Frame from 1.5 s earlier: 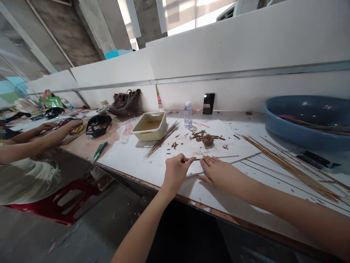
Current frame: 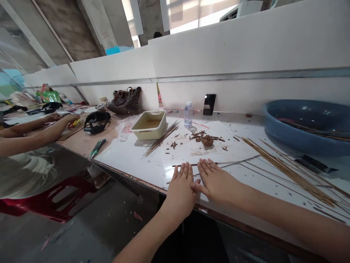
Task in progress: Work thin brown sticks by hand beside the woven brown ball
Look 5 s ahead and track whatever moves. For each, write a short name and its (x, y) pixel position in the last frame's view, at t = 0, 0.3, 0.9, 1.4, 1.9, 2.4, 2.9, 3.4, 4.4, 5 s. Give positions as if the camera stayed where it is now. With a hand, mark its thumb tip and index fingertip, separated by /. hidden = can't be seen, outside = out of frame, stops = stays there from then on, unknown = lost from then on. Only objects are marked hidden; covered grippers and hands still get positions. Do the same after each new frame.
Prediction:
thin stick coated with brown paste: (204, 164) (204, 160) (207, 162) (205, 163) (205, 160) (204, 157) (204, 156) (203, 158) (204, 161) (201, 157)
left hand: (196, 178)/(192, 164) (196, 172)/(189, 159) (194, 176)/(190, 161) (201, 179)/(200, 159) (197, 177)/(197, 159) (196, 168)/(192, 156) (193, 168)/(189, 155) (191, 168)/(188, 157) (191, 171)/(186, 160) (188, 168)/(183, 157)
right hand: (191, 184)/(195, 163) (192, 177)/(194, 158) (192, 182)/(196, 160) (188, 179)/(191, 159) (190, 177)/(193, 158) (191, 173)/(193, 156) (191, 170)/(194, 154) (191, 172)/(196, 155) (192, 178)/(197, 158) (191, 174)/(197, 154)

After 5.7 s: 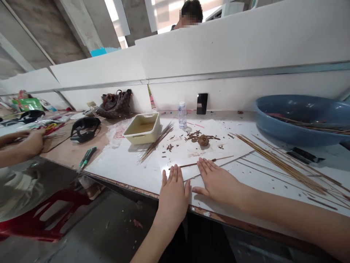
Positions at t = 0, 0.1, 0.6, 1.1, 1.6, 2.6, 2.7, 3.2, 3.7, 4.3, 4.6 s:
right hand: (192, 190)/(195, 163) (192, 190)/(195, 162) (193, 193)/(196, 166) (190, 190)/(191, 164) (191, 183)/(192, 160) (192, 184)/(194, 160) (193, 186)/(195, 161) (193, 187)/(195, 161) (192, 188)/(196, 162) (192, 190)/(195, 163) (190, 184)/(195, 159)

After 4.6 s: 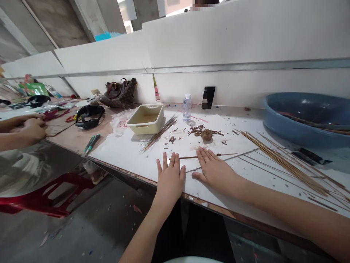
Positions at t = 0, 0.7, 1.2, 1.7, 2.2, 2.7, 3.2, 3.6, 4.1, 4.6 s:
thin stick coated with brown paste: (203, 156) (199, 163) (194, 163) (198, 150) (197, 153) (172, 156) (197, 152) (201, 150) (205, 144) (204, 143)
left hand: (183, 167)/(180, 154) (159, 167)/(160, 160) (184, 169)/(192, 157) (176, 163)/(179, 163) (172, 163)/(174, 165) (155, 166)/(156, 166) (175, 160)/(178, 163) (191, 152)/(189, 153) (190, 143)/(188, 144) (190, 143)/(190, 144)
right hand: (190, 175)/(196, 152) (196, 162)/(194, 165) (194, 165)/(191, 166) (196, 158)/(194, 151) (198, 154)/(196, 155) (216, 133)/(211, 118) (197, 154)/(189, 148) (200, 153)/(197, 153) (202, 145)/(200, 143) (202, 145)/(200, 142)

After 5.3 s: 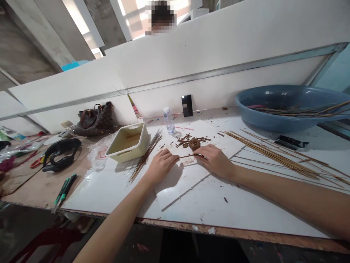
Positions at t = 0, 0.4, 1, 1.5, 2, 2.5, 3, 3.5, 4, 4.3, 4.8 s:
thin stick coated with brown paste: (194, 155) (193, 154) (194, 156) (194, 153) (191, 148) (188, 144) (188, 140) (188, 138) stops
left hand: (178, 160)/(180, 159) (177, 160)/(179, 160) (178, 161)/(179, 160) (174, 158)/(175, 157) (171, 154)/(169, 153) (166, 148)/(163, 148) (162, 146)/(160, 144) (160, 145)/(159, 145) stops
right hand: (195, 157)/(192, 156) (196, 156)/(191, 155) (196, 157)/(193, 157) (197, 154)/(193, 154) (201, 149)/(196, 148) (209, 137)/(208, 137) (211, 132)/(211, 133) (215, 127)/(218, 136) stops

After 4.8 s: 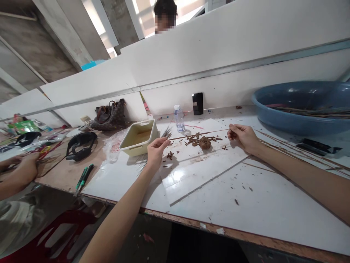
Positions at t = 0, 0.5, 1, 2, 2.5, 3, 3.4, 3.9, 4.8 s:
thin stick coated with brown paste: (198, 134) (200, 131) (202, 136) (199, 135) (189, 131) (194, 138) (193, 139) (186, 140) (186, 140)
left hand: (169, 141)/(167, 140) (162, 137)/(167, 144) (177, 145)/(174, 143) (174, 141)/(172, 139) (194, 133)/(191, 132) (195, 141)/(191, 139) stops
right hand: (229, 126)/(231, 133) (231, 124)/(233, 131) (230, 125)/(232, 132) (227, 128)/(230, 136) (218, 133)/(221, 146) (216, 136)/(218, 149) stops

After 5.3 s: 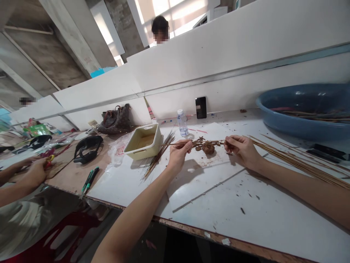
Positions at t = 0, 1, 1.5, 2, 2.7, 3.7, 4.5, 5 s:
thin stick coated with brown paste: (197, 142) (209, 135) (211, 135) (213, 135) (212, 134) (212, 177) stops
left hand: (193, 142)/(191, 142) (187, 139)/(185, 139) (186, 139)/(185, 140) (186, 140)/(185, 140) (186, 139)/(184, 140) (206, 191)/(199, 172) (211, 203)/(202, 178) (207, 198)/(198, 177)
right hand: (225, 138)/(227, 146) (235, 128)/(239, 135) (239, 126)/(244, 132) (240, 125)/(244, 132) unknown

